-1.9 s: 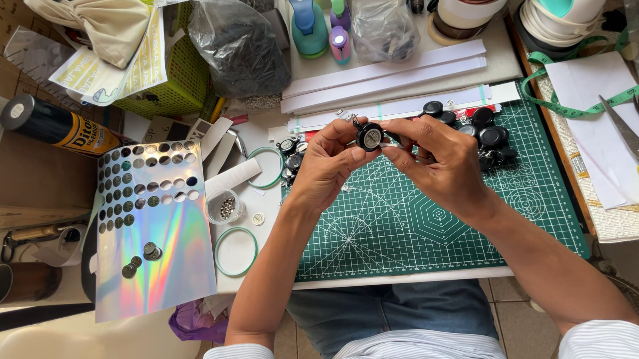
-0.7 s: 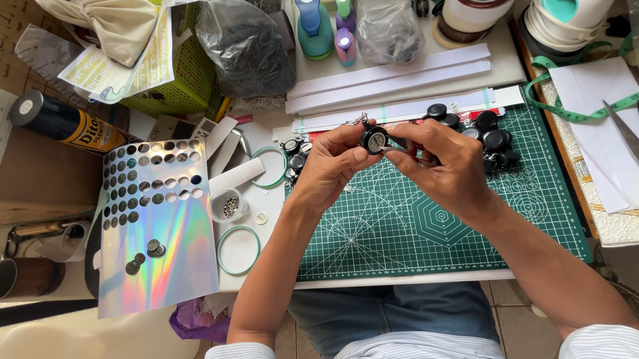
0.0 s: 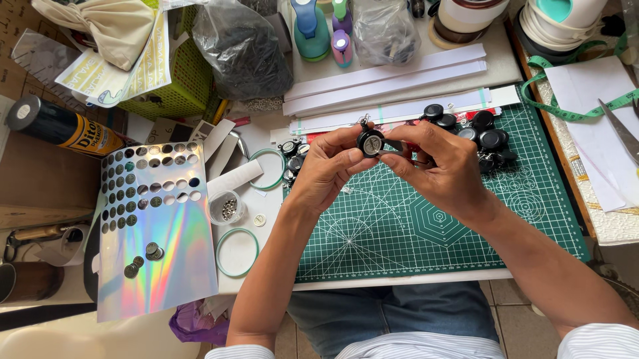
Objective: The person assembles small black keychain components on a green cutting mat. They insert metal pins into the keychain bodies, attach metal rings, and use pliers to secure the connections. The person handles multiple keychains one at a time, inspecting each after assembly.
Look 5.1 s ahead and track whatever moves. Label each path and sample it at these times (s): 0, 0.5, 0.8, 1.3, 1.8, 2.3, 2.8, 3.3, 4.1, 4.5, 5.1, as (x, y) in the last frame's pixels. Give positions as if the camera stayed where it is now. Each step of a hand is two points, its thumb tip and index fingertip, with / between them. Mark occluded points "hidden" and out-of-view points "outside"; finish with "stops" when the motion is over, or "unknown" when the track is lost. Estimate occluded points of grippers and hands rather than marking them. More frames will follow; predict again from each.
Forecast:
small red-handled pliers: (407, 151) (407, 151) (406, 150) (408, 154) (408, 150) (407, 151) (410, 149) (410, 146) (409, 147) (410, 147) (432, 151)
left hand: (359, 152)/(365, 130) (358, 151)/(366, 131) (358, 150)/(364, 129) (357, 153)/(366, 130) (359, 151)/(367, 128) (357, 150)/(365, 127) (357, 151)/(365, 129) (358, 148)/(365, 127) (369, 159)/(369, 128) (369, 159)/(369, 127) (360, 142)/(368, 124)

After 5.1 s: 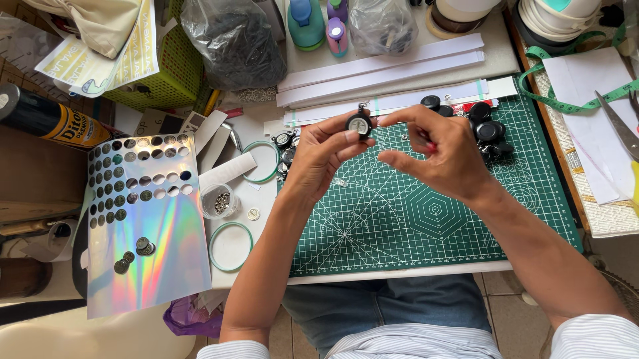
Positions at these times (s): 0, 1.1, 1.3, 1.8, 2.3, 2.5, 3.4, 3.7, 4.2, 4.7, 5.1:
round black keychain with silver center: (359, 126) (376, 133) (376, 133) stops
small red-handled pliers: (428, 144) (419, 166) (419, 166) (420, 164) (420, 162) (420, 162) (421, 155) (422, 151) (423, 147) stops
left hand: (356, 135)/(363, 115) (373, 154)/(374, 119) stops
right hand: (382, 157)/(384, 125) (384, 141)/(388, 134) (381, 141)/(387, 135) (383, 140)/(389, 135) (381, 142)/(387, 136) stops

